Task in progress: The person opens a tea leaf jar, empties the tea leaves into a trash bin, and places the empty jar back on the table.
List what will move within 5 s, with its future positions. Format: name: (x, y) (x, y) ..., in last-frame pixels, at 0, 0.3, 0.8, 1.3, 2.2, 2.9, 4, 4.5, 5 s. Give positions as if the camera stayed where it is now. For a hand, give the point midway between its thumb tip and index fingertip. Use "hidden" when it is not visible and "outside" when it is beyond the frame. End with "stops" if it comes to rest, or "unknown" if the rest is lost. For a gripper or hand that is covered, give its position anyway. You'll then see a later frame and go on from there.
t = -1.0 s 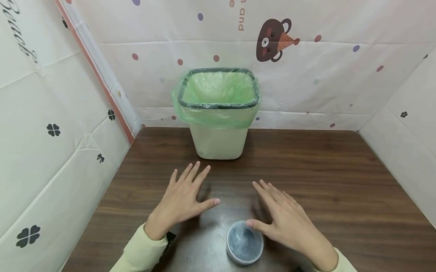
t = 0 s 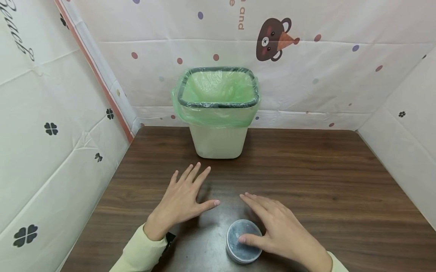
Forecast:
clear jar of tea leaves: (243, 246) (243, 246) (243, 246) (242, 249) (242, 235) (243, 221) (244, 213) (243, 210) (240, 207)
clear round jar lid: (245, 240) (245, 240) (245, 240) (245, 244) (248, 230) (252, 215) (255, 207) (256, 204) (254, 203)
right hand: (242, 220) (238, 230) (234, 240) (232, 247) (237, 232) (244, 214) (246, 205) (247, 200) (245, 199)

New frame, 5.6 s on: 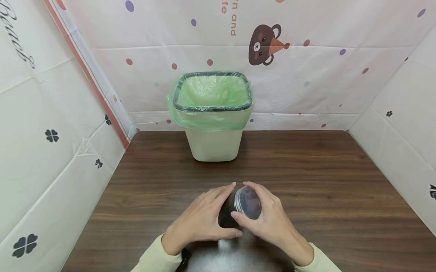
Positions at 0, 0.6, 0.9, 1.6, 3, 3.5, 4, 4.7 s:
left hand: (240, 209) (243, 209) (244, 208) (249, 206) (246, 202) (249, 209) (248, 207) (241, 197)
right hand: (240, 200) (241, 200) (241, 198) (243, 192) (244, 189) (246, 195) (242, 193) (245, 183)

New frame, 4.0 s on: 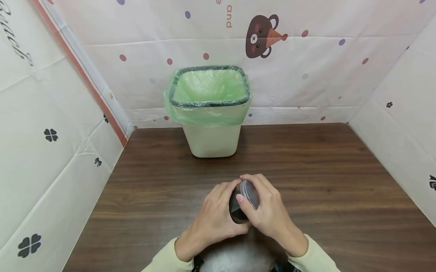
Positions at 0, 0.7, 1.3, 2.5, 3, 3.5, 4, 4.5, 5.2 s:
left hand: (248, 203) (240, 193) (239, 194) (245, 201) (245, 200) (242, 197) (238, 195) (238, 196) (245, 200)
right hand: (241, 189) (243, 179) (240, 178) (240, 186) (240, 185) (241, 178) (242, 177) (238, 182) (240, 185)

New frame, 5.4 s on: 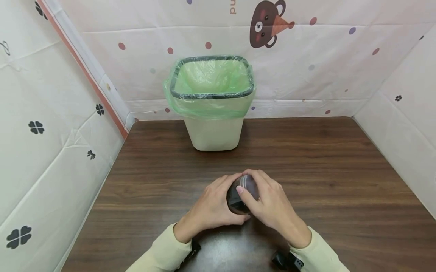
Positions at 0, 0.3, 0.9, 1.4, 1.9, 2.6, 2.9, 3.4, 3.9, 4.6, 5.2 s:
left hand: (248, 197) (247, 199) (246, 195) (242, 192) (240, 192) (241, 192) (244, 194) (245, 197) (247, 201) (247, 198) (241, 194)

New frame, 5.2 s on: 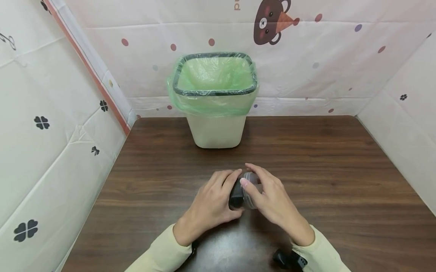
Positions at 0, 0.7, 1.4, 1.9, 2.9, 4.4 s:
clear round jar lid: (251, 190) (252, 189) (253, 191) (254, 199) (253, 195) (253, 193)
left hand: (243, 192) (244, 191) (249, 197) (252, 205) (244, 196) (243, 193)
right hand: (245, 173) (243, 177) (244, 184) (244, 192) (243, 189) (245, 181)

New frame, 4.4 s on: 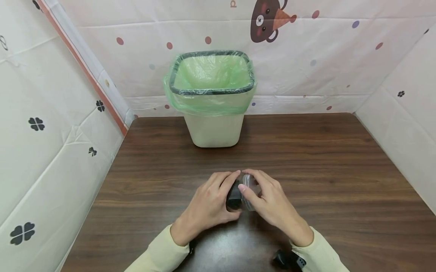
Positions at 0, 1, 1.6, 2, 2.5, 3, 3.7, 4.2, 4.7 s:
clear round jar lid: (251, 192) (251, 193) (251, 194) (254, 193) (256, 193) (257, 194) (258, 197) stops
left hand: (241, 193) (246, 199) (246, 200) (246, 200) (245, 200) (242, 198) (240, 197) (237, 195) (235, 195)
right hand: (243, 180) (242, 188) (244, 188) (244, 187) (248, 186) (250, 185) (252, 190) stops

